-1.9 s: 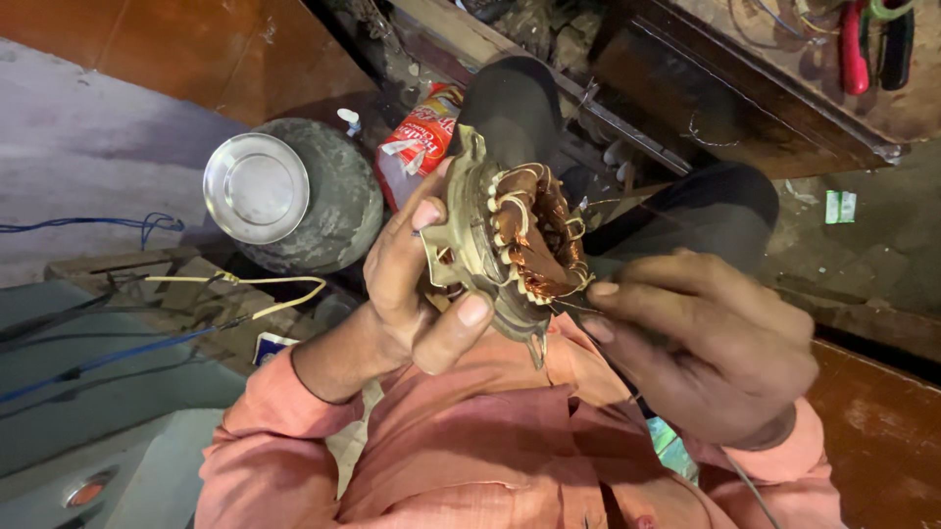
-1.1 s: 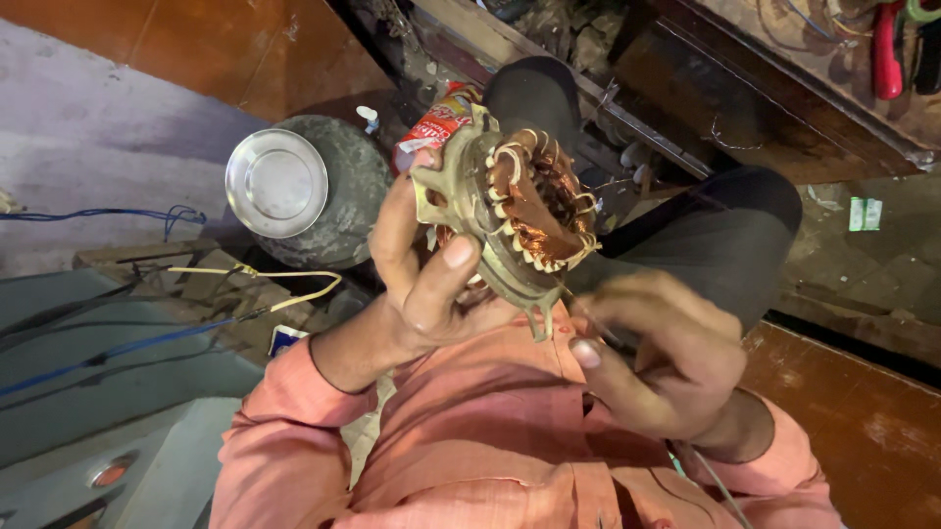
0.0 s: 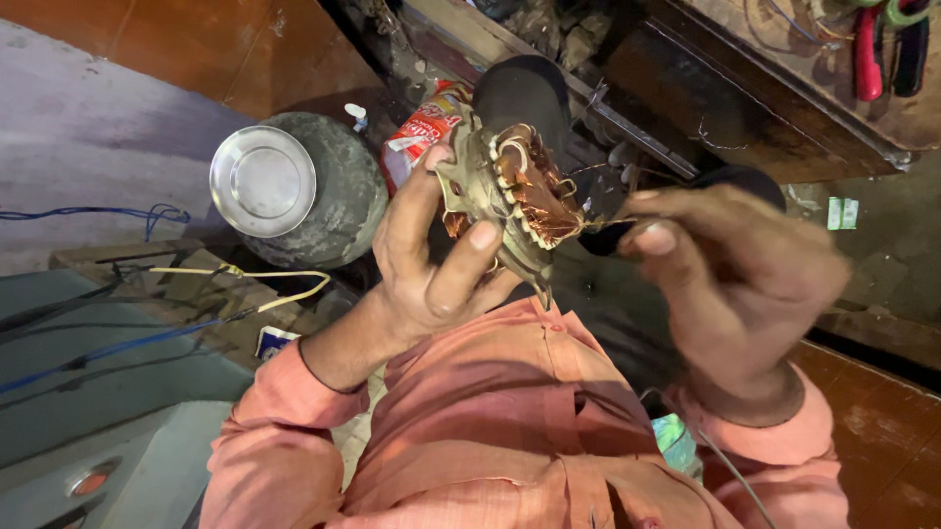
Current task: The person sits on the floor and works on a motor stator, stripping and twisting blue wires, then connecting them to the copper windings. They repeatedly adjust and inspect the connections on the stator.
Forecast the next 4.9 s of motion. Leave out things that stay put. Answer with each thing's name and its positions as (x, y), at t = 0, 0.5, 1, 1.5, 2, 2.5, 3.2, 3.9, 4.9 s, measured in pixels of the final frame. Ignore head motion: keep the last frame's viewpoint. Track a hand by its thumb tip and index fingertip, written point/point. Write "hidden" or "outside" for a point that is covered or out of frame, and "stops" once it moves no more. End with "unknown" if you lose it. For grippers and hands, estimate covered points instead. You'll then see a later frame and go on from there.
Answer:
motor stator with copper windings: (509, 198) (514, 183) (520, 215) (545, 317) (530, 342) (527, 340) (508, 317) (502, 282) (473, 295)
left hand: (535, 238)/(486, 224) (534, 217)/(518, 203) (542, 263)/(499, 233) (502, 403)/(542, 233) (445, 405)/(549, 271) (446, 404)/(553, 274) (418, 375)/(545, 247) (397, 287)/(564, 226) (390, 257)/(519, 245)
right hand: (646, 212)/(642, 193) (677, 276)/(683, 273) (664, 326)/(695, 294) (602, 276)/(585, 250) (602, 303)/(577, 281) (604, 287)/(590, 263) (649, 263)/(650, 246) (739, 223)/(729, 205) (608, 209)/(579, 177)

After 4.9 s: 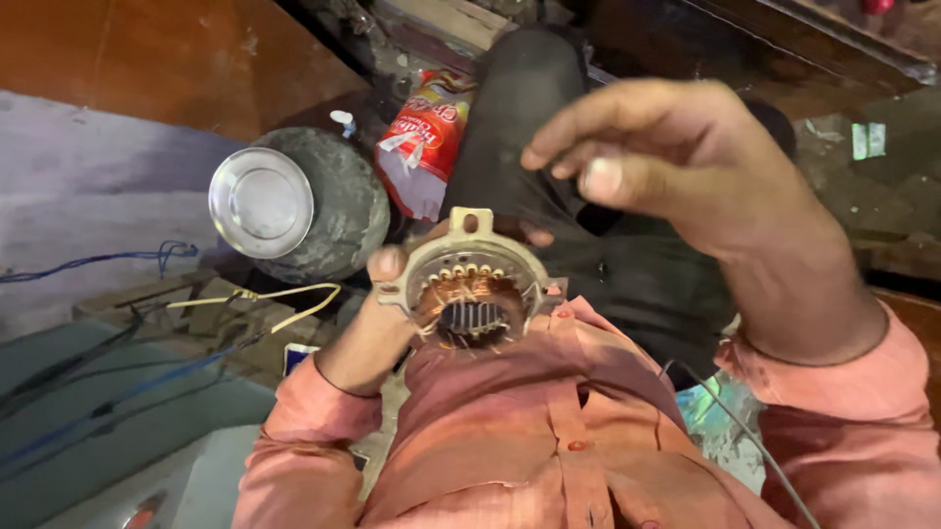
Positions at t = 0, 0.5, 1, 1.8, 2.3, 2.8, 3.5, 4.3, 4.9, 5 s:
motor stator with copper windings: (472, 291) (467, 289) (470, 247) (449, 187) (500, 197) (470, 202) (422, 190) (402, 185) (419, 182) (412, 181)
left hand: (379, 265)/(515, 231) (356, 244)/(504, 226) (384, 187)/(536, 207) (364, 109)/(524, 144) (382, 154)/(524, 154) (382, 231)/(481, 127) (356, 246)/(416, 106) (301, 254)/(402, 100) (341, 184)/(415, 102) (337, 225)/(408, 108)
right hand: (596, 182)/(561, 152) (545, 223)/(537, 212) (729, 104)/(623, 89) (594, 102)/(563, 113) (580, 112)/(561, 121) (575, 202)/(596, 165) (448, 308)/(455, 295) (417, 318)/(417, 317) (446, 275)/(421, 246) (449, 267)/(426, 242)

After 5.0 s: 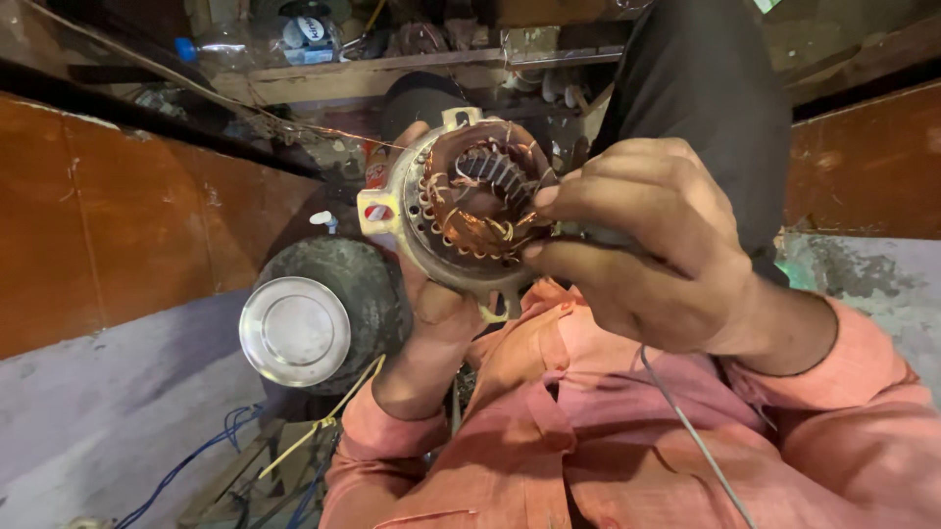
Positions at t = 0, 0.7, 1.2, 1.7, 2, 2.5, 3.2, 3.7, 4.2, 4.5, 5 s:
motor stator with copper windings: (473, 204) (455, 215) (449, 208) (428, 179) (436, 175) (420, 169) (423, 177) (418, 206) (431, 261) (460, 266) (435, 245)
left hand: (438, 277)/(426, 147) (416, 304)/(421, 200) (370, 301)/(411, 143) (335, 260)/(422, 163) (346, 241)/(432, 157) (329, 235)/(421, 163) (339, 253)/(420, 171) (365, 299)/(385, 159) (466, 394)/(328, 199) (497, 385)/(370, 221) (464, 370)/(354, 169)
right hand: (564, 257)/(540, 240) (520, 288)/(549, 250) (528, 323)/(538, 318) (534, 218)/(519, 198) (513, 194)/(484, 192) (497, 211)/(503, 188) (477, 207)/(489, 192) (491, 248)/(507, 229) (525, 267)/(543, 244) (595, 230)/(575, 196) (572, 218)/(562, 210)

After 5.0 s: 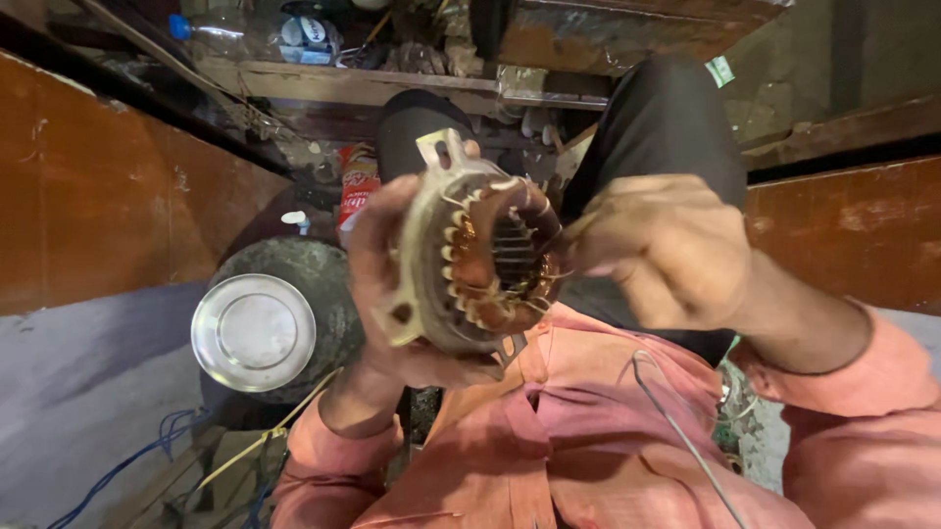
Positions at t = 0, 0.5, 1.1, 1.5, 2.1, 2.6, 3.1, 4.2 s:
motor stator with copper windings: (478, 256) (491, 231) (556, 187) (600, 176) (549, 199) (538, 206) (573, 172) (692, 85)
left hand: (493, 377)/(408, 175) (500, 337)/(413, 153) (601, 257)/(474, 124) (635, 234)/(530, 110) (563, 223)/(494, 145) (538, 226)/(489, 159) (565, 181)/(536, 125) (693, 65)/(647, 47)
right hand: (602, 246)/(592, 238) (575, 228)/(570, 201) (619, 201)/(630, 170) (700, 172)/(673, 151) (653, 164)/(630, 173) (637, 185)/(613, 187) (698, 182)/(684, 186) (783, 100)/(798, 71)

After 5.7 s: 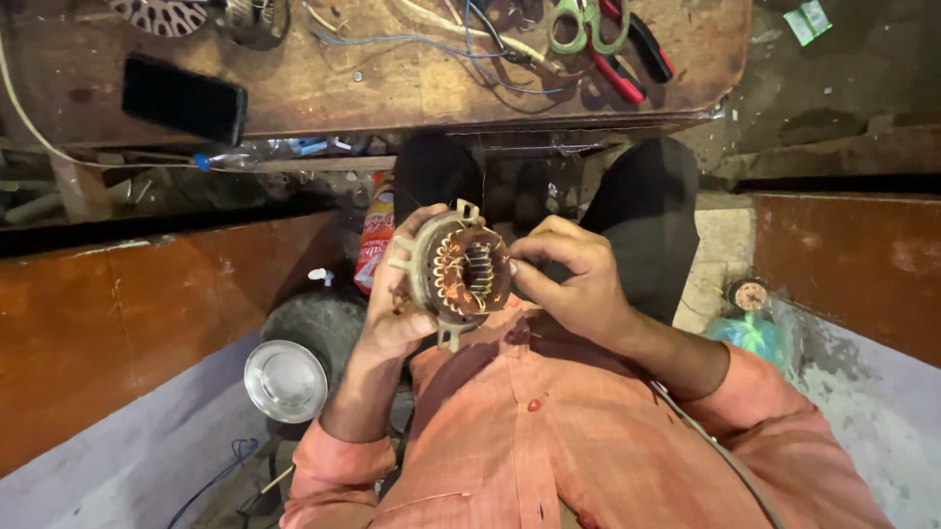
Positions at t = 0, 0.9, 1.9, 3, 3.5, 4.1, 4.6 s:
motor stator with copper windings: (460, 270) (379, 376) (369, 388) (352, 366) (343, 335) (340, 328) (304, 357)
left hand: (430, 321)/(439, 205) (354, 520)/(332, 273) (396, 521)/(307, 322) (340, 484)/(306, 285) (292, 428)/(309, 252) (285, 410)/(311, 243) (211, 446)/(308, 264)
right hand: (513, 268)/(512, 254) (460, 317)/(448, 292) (428, 330)/(413, 300) (433, 321)/(408, 306) (429, 293)/(427, 280) (413, 275)/(407, 267) (413, 308)/(388, 276)

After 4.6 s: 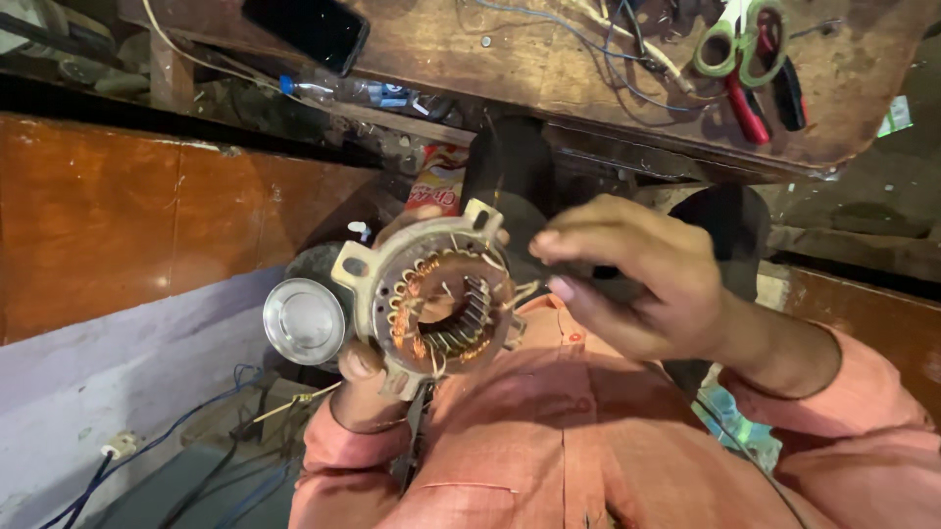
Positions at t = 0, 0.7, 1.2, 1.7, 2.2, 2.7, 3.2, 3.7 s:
motor stator with copper windings: (437, 298) (452, 263) (467, 252) (488, 245) (490, 228) (509, 244) (504, 248) (491, 256)
left hand: (364, 359)/(440, 209) (397, 298)/(449, 183) (401, 252)/(460, 193) (427, 235)/(488, 185) (428, 214)/(485, 176) (443, 252)/(523, 174) (450, 273)/(503, 174) (449, 278)/(501, 187)
right hand: (552, 280)/(550, 241) (538, 297)/(495, 260) (516, 218)/(524, 191) (566, 257)/(557, 216) (620, 238)/(600, 219) (582, 266)/(586, 254) (582, 248)/(581, 223) (563, 253)/(559, 236)

